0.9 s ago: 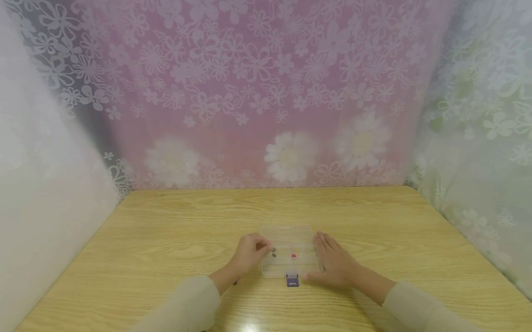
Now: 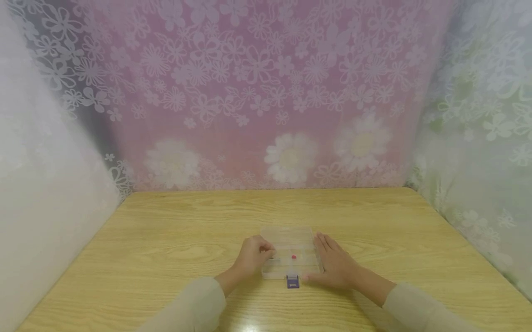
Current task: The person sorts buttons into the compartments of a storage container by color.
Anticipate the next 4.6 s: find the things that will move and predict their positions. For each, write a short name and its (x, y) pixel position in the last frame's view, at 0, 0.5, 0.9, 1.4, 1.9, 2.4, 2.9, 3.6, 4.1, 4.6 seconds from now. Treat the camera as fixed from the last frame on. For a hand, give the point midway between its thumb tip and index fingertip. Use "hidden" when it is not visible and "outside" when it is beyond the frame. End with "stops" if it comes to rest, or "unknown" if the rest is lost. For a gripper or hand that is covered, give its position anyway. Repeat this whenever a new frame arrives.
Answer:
left hand: (280, 252) (271, 251) (262, 253) (254, 259) (245, 268) stops

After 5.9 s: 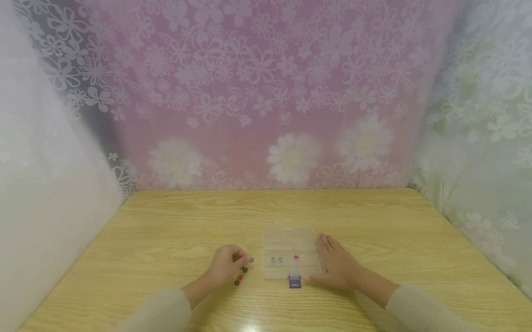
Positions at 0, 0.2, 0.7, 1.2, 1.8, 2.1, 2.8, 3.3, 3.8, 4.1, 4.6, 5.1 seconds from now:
small gray button: (251, 260) (255, 258) (263, 255) (271, 251) (273, 251) (271, 256) stops
left hand: (257, 260) (260, 257) (268, 255) (276, 251) (278, 252) (278, 252) (268, 252) (259, 258) (251, 266) (250, 271) (249, 276) (249, 276)

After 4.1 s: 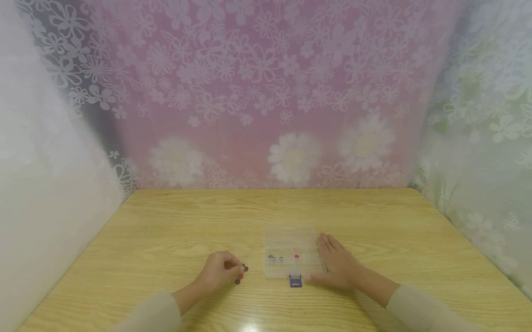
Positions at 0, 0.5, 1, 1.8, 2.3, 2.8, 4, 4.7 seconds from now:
small red button: (241, 277) (242, 278) (242, 275) (243, 268) (245, 267) (254, 263) (268, 257) (285, 252)
left hand: (250, 270) (250, 275) (250, 275) (249, 270) (250, 267) (259, 262) (272, 257) (290, 252)

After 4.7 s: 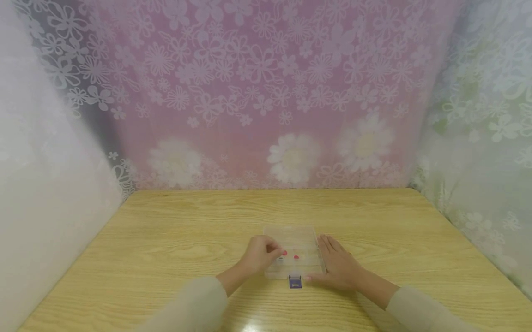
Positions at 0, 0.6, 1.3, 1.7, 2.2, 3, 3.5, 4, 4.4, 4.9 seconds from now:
small red button: (284, 253) (300, 253) (302, 255) (300, 258) (298, 261) stops
left hand: (289, 253) (304, 252) (307, 256) (306, 255) (296, 252) (272, 255) (259, 257) (252, 262) (249, 265) (248, 267)

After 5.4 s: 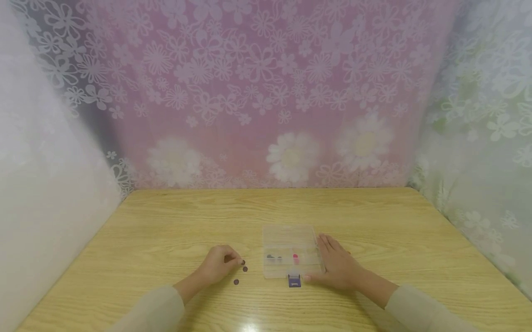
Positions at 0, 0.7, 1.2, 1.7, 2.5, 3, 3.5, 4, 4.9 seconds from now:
small dark brown button: (243, 262) (249, 259) (258, 258) (267, 259) (274, 264) (271, 272) stops
left hand: (248, 263) (254, 260) (263, 258) (271, 258) (278, 263) (277, 262) (264, 260) (255, 265) (253, 269)

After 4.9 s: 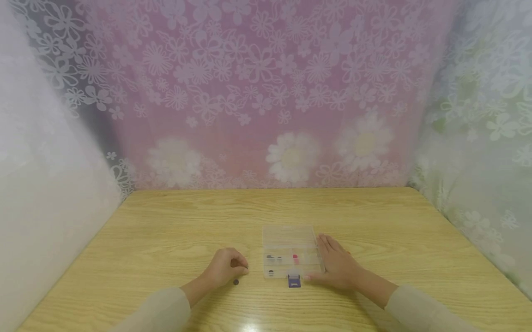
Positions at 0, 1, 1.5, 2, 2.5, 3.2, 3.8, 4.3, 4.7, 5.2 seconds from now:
small dark brown button: (246, 269) (248, 266) (254, 261) (267, 260) (275, 263) (276, 266) stops
left hand: (253, 269) (254, 265) (260, 260) (272, 259) (280, 262) (282, 265) (282, 264) (273, 259) (263, 261) (254, 264)

